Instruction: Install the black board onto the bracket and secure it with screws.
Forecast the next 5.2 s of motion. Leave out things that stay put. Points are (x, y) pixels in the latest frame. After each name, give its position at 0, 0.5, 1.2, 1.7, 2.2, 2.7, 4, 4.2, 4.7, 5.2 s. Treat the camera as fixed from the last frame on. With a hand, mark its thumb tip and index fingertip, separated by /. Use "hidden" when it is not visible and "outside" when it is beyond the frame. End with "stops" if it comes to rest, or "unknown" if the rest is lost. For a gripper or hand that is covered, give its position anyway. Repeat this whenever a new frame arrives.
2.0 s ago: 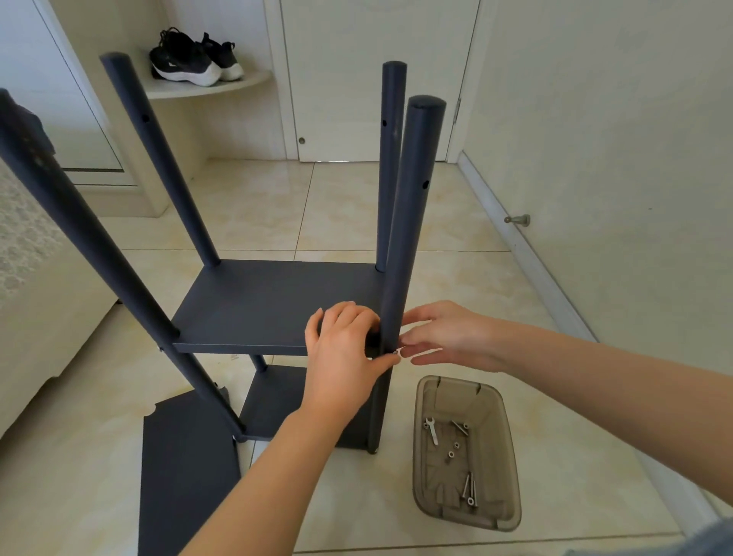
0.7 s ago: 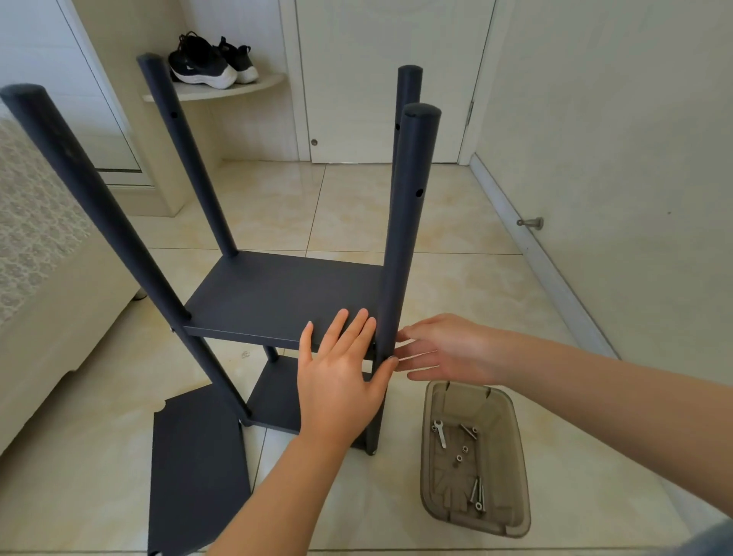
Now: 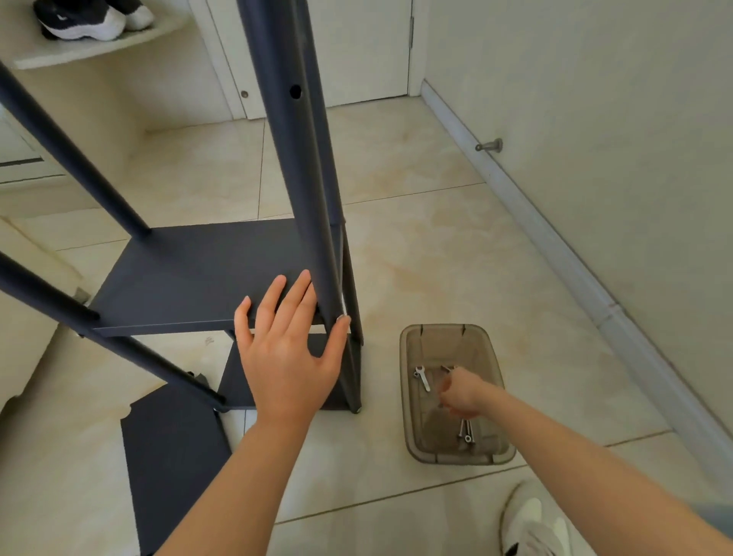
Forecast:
black shelf rack with four poles: (220, 275) (237, 275) (242, 270) (238, 274) (228, 270) (229, 258) (52, 297) (70, 320) (109, 374) (110, 393)
left hand: (337, 310)/(313, 290) (336, 315)/(317, 298) (337, 315)/(319, 299) (343, 316)/(328, 303) (349, 307)/(329, 286) (341, 287)/(318, 267) (112, 271)/(93, 279) (106, 302)/(95, 307) (109, 377)/(119, 355) (109, 401)/(116, 375)
right hand: (445, 394)/(446, 401) (448, 398)/(443, 401) (444, 394)/(434, 390) (423, 351)/(423, 349) (360, 304)/(350, 308) (348, 289)/(336, 294) (150, 229)/(151, 235) (136, 253)/(140, 256) (147, 320)/(155, 321) (141, 347)/(154, 347)

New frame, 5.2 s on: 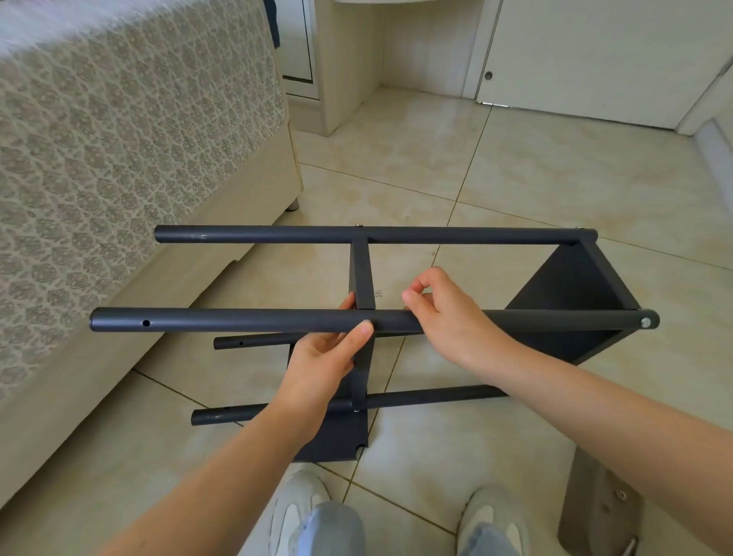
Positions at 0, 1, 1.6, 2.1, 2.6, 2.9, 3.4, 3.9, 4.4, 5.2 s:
black shelf rack with four poles: (362, 315) (362, 323) (366, 320) (367, 349) (371, 356) (368, 360) (363, 358) (363, 366) stops
left hand: (372, 326)/(361, 299) (371, 327)/(315, 336) (374, 335)/(382, 275) (381, 393)/(391, 317) (380, 415)/(388, 340) (379, 415)/(381, 347) (379, 421)/(383, 354) (378, 431)/(389, 353) stops
right hand: (404, 289)/(408, 293) (398, 302)/(402, 309) (400, 303)/(405, 311) (405, 351)/(410, 356) (377, 364)/(374, 364) (374, 385)/(370, 385) (364, 378)/(354, 376) (361, 397)/(354, 400) (361, 398)/(355, 401) (358, 398)/(349, 402)

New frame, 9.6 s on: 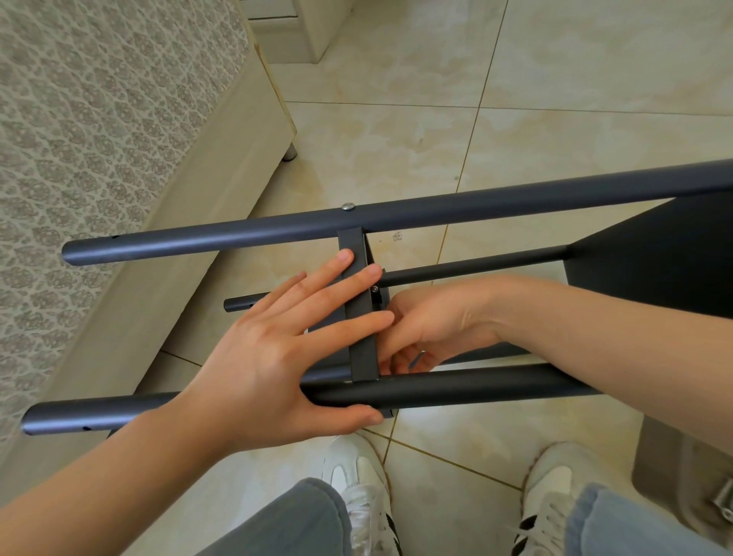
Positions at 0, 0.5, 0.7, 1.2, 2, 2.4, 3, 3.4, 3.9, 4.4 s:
black shelf rack with four poles: (360, 332) (359, 333) (358, 332) (353, 317) (353, 291) (350, 298) (349, 301) (349, 298) (349, 274) (325, 183)
left hand: (385, 410)/(387, 311) (383, 411)/(388, 313) (383, 410)/(388, 312) (376, 379)/(378, 294) (371, 308)/(366, 242) (323, 307)/(338, 271) (259, 321)/(276, 316) (258, 303)/(278, 297) (253, 255)/(267, 254) outside/(250, 17)
right hand: (364, 365)/(361, 371) (368, 365)/(359, 371) (366, 365)/(358, 370) (381, 334)/(372, 349) (414, 293)/(375, 269) (416, 291)/(390, 273) (413, 287)/(400, 268) (428, 264)/(409, 240) (461, 234)/(444, 215) (509, 159)/(490, 133)

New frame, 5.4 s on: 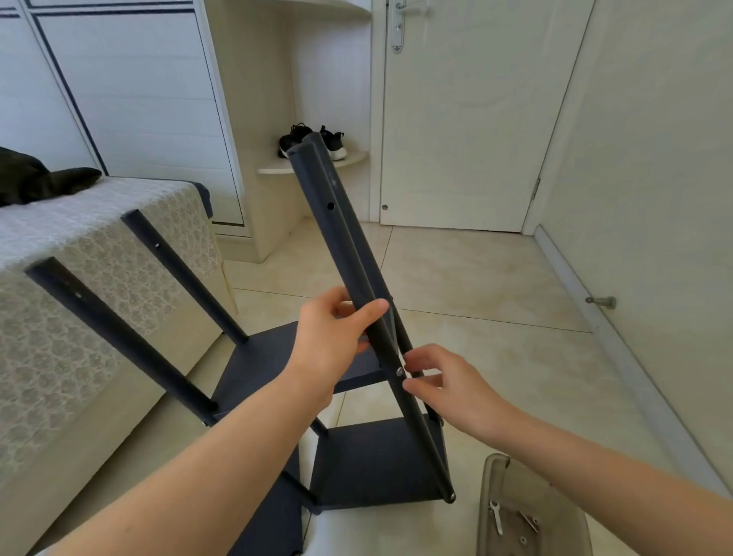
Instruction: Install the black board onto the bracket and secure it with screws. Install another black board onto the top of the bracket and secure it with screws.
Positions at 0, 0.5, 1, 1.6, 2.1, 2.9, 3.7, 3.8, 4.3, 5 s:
black shelf rack with four poles: (304, 365) (328, 360) (368, 356) (379, 361) (408, 358) (426, 361) stops
black board with notched corners: (273, 510) (273, 510) (273, 510) (273, 510) (273, 510) (273, 510) (273, 510) (273, 510) (258, 488) (257, 484)
left hand: (380, 297)/(373, 293) (410, 316)/(411, 304) (326, 369)/(331, 370) (279, 356)/(278, 337) (314, 345)/(312, 325) (315, 354)/(319, 336) (231, 519)/(237, 526) (229, 537)/(231, 551) (231, 552)/(223, 541) (222, 523)/(212, 531)
right hand: (404, 375)/(401, 349) (423, 354)/(420, 336) (464, 358)/(462, 336) (481, 377)/(485, 344) (513, 384)/(518, 345) (522, 424)/(531, 404) (340, 507)/(344, 501) (326, 516)/(336, 511) (302, 541)/(309, 539) (293, 517)/(299, 515)

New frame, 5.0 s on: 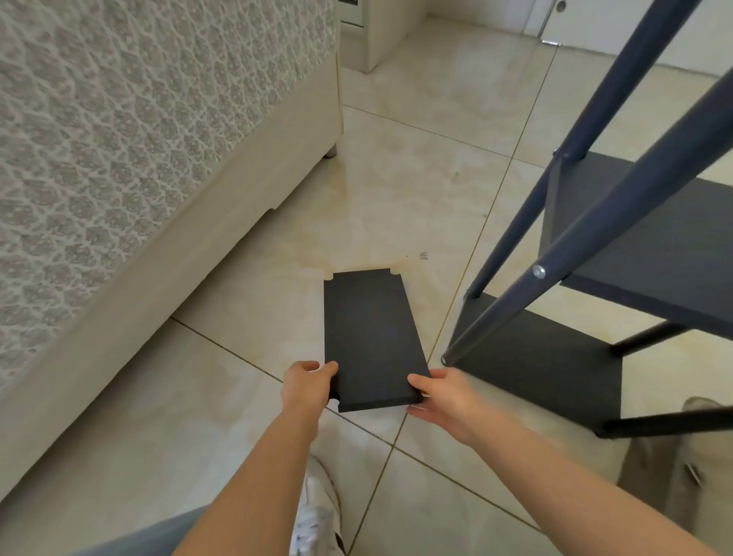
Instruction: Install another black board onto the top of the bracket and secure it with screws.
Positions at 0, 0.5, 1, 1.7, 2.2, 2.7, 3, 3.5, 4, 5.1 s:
black board with notched corners: (369, 336) (371, 324) (373, 241) hidden hidden hidden outside outside outside outside
left hand: (330, 363)/(317, 365) (328, 341)/(323, 350) (158, 135)/(205, 164) unknown
right hand: (407, 380)/(413, 379) (424, 352)/(420, 349) (613, 264)/(540, 257) unknown

